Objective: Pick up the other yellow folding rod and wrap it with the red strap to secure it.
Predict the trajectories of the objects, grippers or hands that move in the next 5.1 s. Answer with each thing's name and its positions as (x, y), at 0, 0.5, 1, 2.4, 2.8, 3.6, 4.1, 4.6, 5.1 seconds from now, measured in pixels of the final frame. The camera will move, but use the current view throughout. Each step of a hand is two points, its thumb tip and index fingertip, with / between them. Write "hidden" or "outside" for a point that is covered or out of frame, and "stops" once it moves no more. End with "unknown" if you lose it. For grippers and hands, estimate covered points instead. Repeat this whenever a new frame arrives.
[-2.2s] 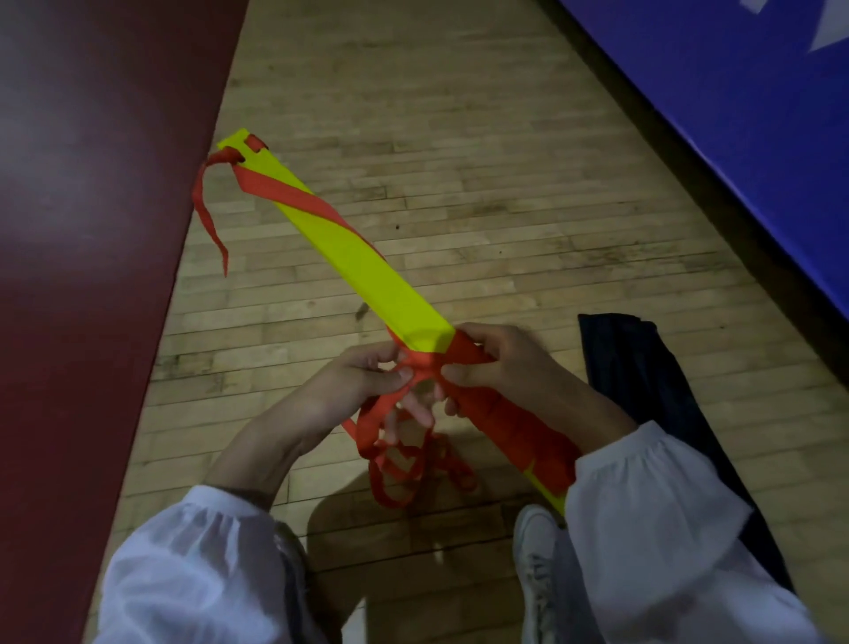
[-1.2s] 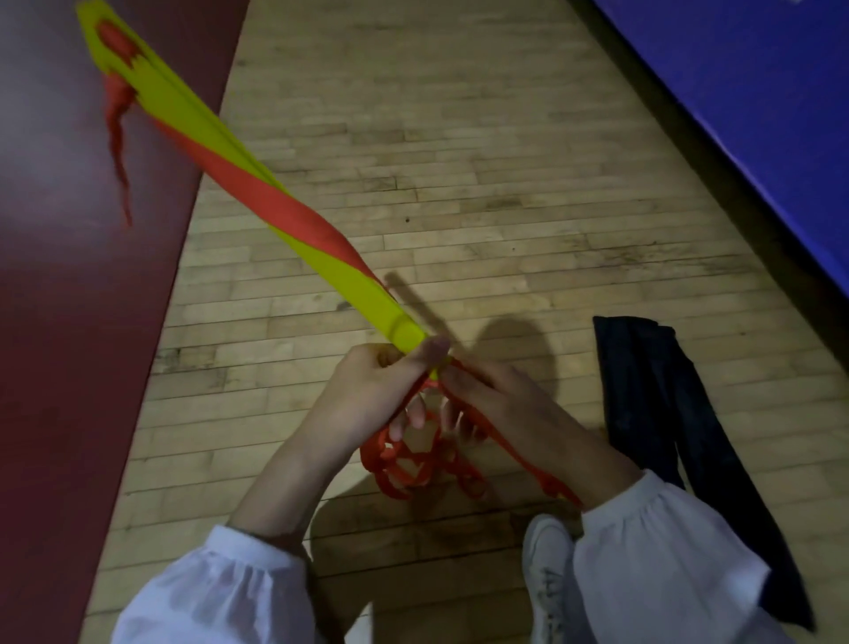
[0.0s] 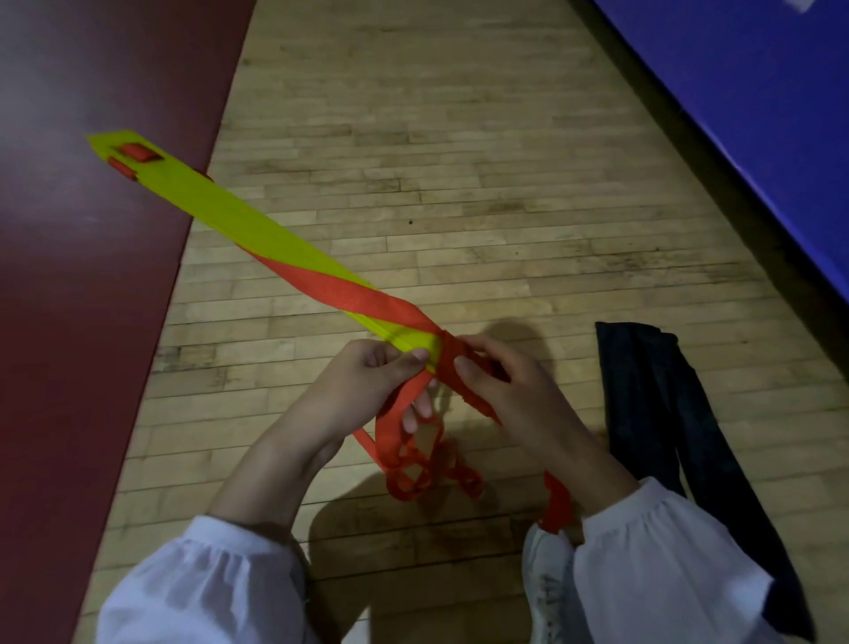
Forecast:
yellow folding rod bundle with red strap: (424, 343) (423, 333) (415, 346) (439, 334) (433, 347) (437, 345) (439, 359) (445, 353) (445, 340)
left hand: (428, 342)/(433, 394) (439, 329)/(448, 386) (433, 308)/(444, 373) (436, 322)/(445, 378) (435, 338)/(443, 400) (441, 314)/(449, 385) (443, 328)/(448, 388) (445, 317)/(449, 382) (436, 328)/(447, 380)
right hand: (454, 352)/(444, 334) (451, 360)/(462, 336) (443, 371)/(461, 352) (451, 350)/(473, 342) (463, 337)/(460, 358) (457, 358)/(484, 351) (474, 348)/(458, 376) (472, 348)/(454, 390) (459, 355)/(471, 343)

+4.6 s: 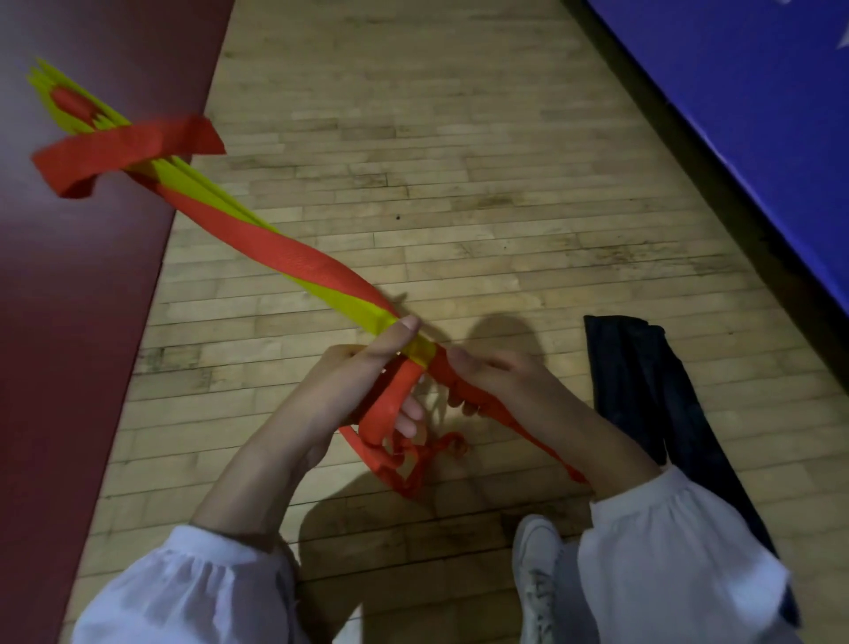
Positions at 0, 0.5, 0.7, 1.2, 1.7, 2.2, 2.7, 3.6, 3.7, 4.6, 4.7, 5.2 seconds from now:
yellow folding rod bundle with red strap: (424, 352) (426, 338) (425, 345) (425, 350) (429, 339) (427, 358) (468, 351) hidden hidden hidden hidden hidden
left hand: (423, 316)/(431, 381) (416, 327)/(428, 379) (412, 339)/(428, 385) (423, 354)/(439, 402) (428, 323)/(444, 386) (435, 333)/(446, 393) (447, 414)/(425, 422) unknown
right hand: (451, 346)/(436, 390) (439, 354)/(453, 341) (433, 363)/(453, 341) (445, 350)/(453, 349) (452, 348)/(476, 345) (443, 348)/(424, 383) (461, 415)/(451, 359) unknown

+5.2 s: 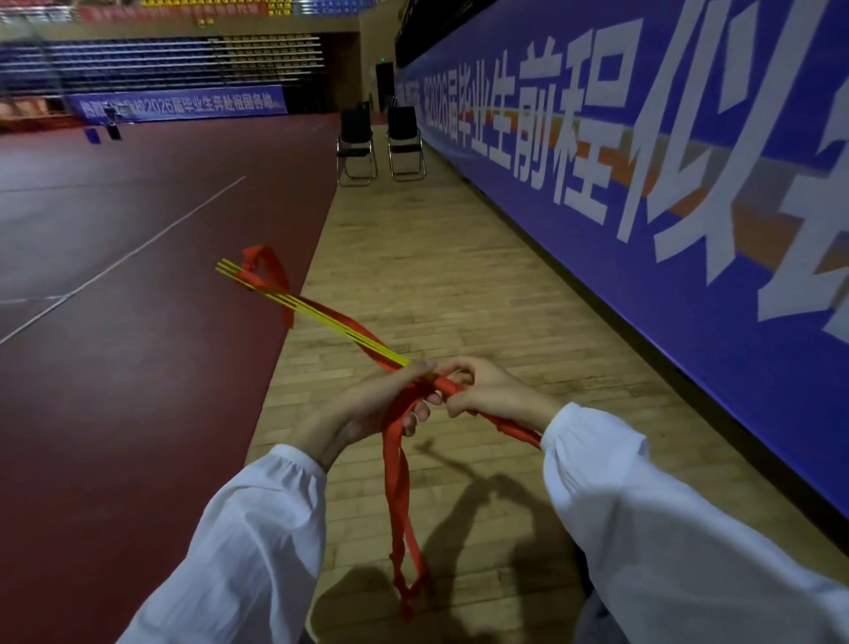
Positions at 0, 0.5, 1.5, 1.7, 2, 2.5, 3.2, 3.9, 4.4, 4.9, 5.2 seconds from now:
yellow folding rod bundle with red strap: (427, 376) (435, 406) (436, 411) (440, 419) (445, 422) (450, 416) (446, 423) (449, 427) (446, 419) (444, 430) (448, 438)
left hand: (438, 360)/(446, 398) (437, 398)/(446, 421) (431, 382)/(436, 428) (434, 392)/(440, 434) (443, 393)/(446, 441) (445, 398)/(447, 447) (437, 421)/(446, 441) (440, 438)/(452, 453) (435, 404)/(447, 441) (431, 408)/(442, 447) (437, 415)/(445, 454)
right hand: (446, 414)/(431, 380) (445, 409)/(444, 429) (444, 420)/(444, 413) (442, 406)/(438, 419) (451, 406)/(439, 444) (455, 409)/(447, 420) (447, 429)/(453, 422) (452, 430)/(450, 424) (447, 427)/(454, 416) (439, 431)/(444, 435) (448, 430)/(441, 451)

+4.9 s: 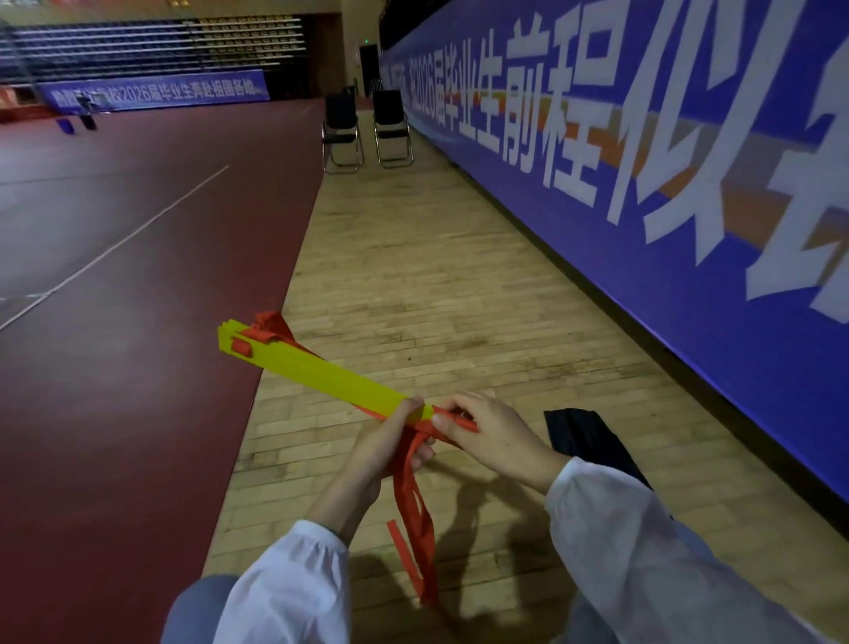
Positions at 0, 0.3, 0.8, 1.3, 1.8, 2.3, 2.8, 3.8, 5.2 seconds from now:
yellow folding rod bundle with red strap: (435, 417) (440, 425) (448, 417) (448, 420) (449, 430) (447, 435) stops
left hand: (421, 395)/(434, 435) (427, 402)/(437, 441) (423, 413)/(432, 444) (427, 418)/(429, 447) (434, 434)/(436, 455) (432, 406)/(438, 444) (432, 415)/(439, 444) (423, 426)/(440, 444) (422, 413)/(439, 444)
right hand: (431, 418)/(436, 422) (439, 417)/(433, 439) (441, 424)/(446, 410) (436, 434)/(449, 406) (448, 429)/(449, 419) (443, 437)/(455, 427) (440, 425)/(436, 436) (442, 442)/(451, 430) (447, 451)/(461, 441)

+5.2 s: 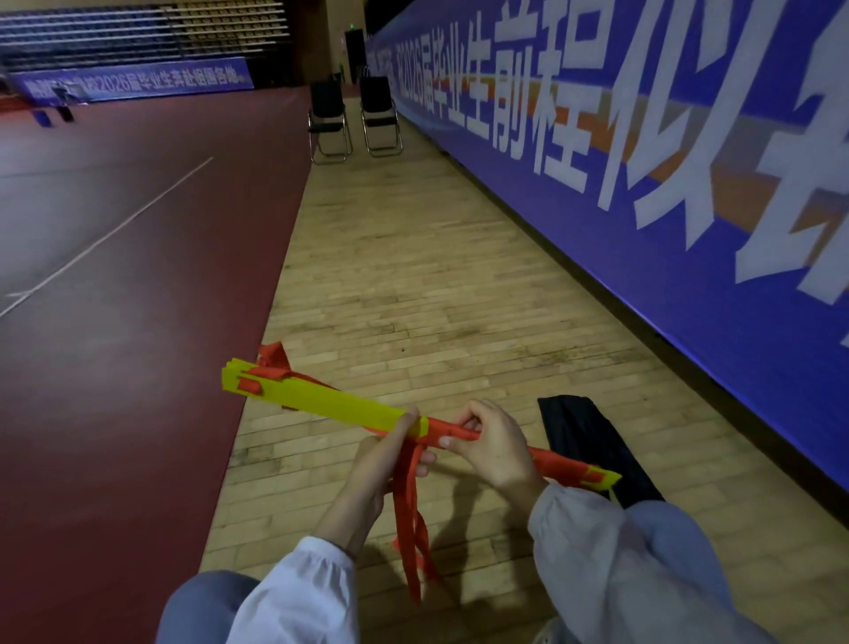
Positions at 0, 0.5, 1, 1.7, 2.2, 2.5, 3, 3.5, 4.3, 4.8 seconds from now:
yellow folding rod bundle with red strap: (439, 432) (437, 447) (440, 438) (450, 447) (455, 442) (455, 437) (452, 442) (451, 453) (451, 438) (454, 448)
left hand: (414, 403)/(432, 435) (409, 424)/(426, 448) (414, 414)/(432, 451) (430, 446)/(444, 468) (436, 440)/(451, 466) (435, 440)/(442, 464) (423, 406)/(440, 454) (423, 420)/(438, 457) (426, 426)/(437, 457) (427, 443)/(439, 465)
right hand: (440, 441)/(453, 430) (439, 430)/(429, 446) (446, 438)/(443, 441) (452, 434)/(451, 437) (448, 442)/(452, 436) (447, 438)/(451, 427) (441, 448)/(454, 437) (437, 432)/(434, 461) (439, 445)/(451, 433) (445, 439)/(448, 442)

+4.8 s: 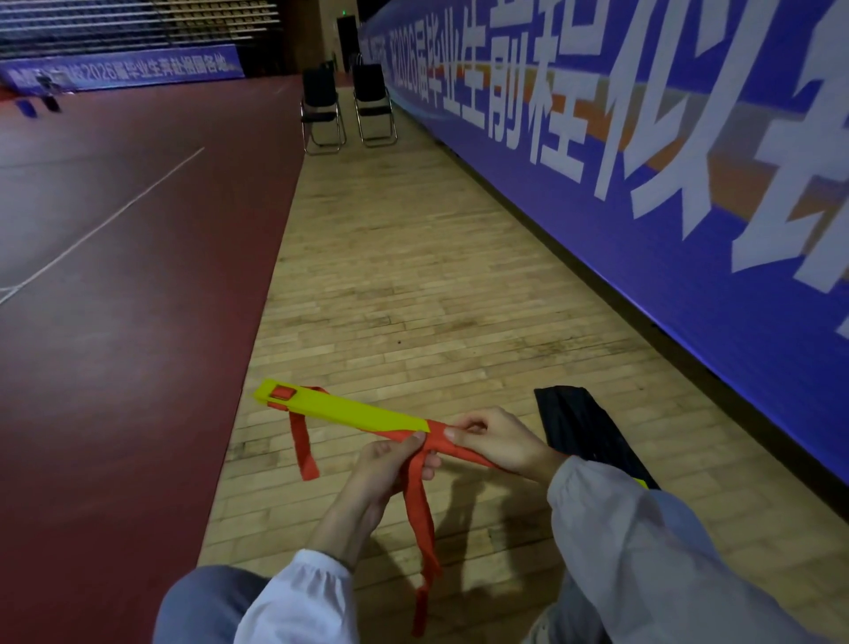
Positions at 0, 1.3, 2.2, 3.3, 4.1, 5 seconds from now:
left hand: (424, 436)/(436, 457) (416, 419)/(438, 446) (418, 424)/(437, 452) (416, 416)/(439, 450) (419, 426)/(435, 446) (410, 439)/(426, 453)
right hand: (442, 431)/(445, 434) (439, 419)/(438, 440) (438, 440)/(450, 432) (436, 441)/(448, 430) (445, 433)/(446, 451) (440, 455)/(456, 438)

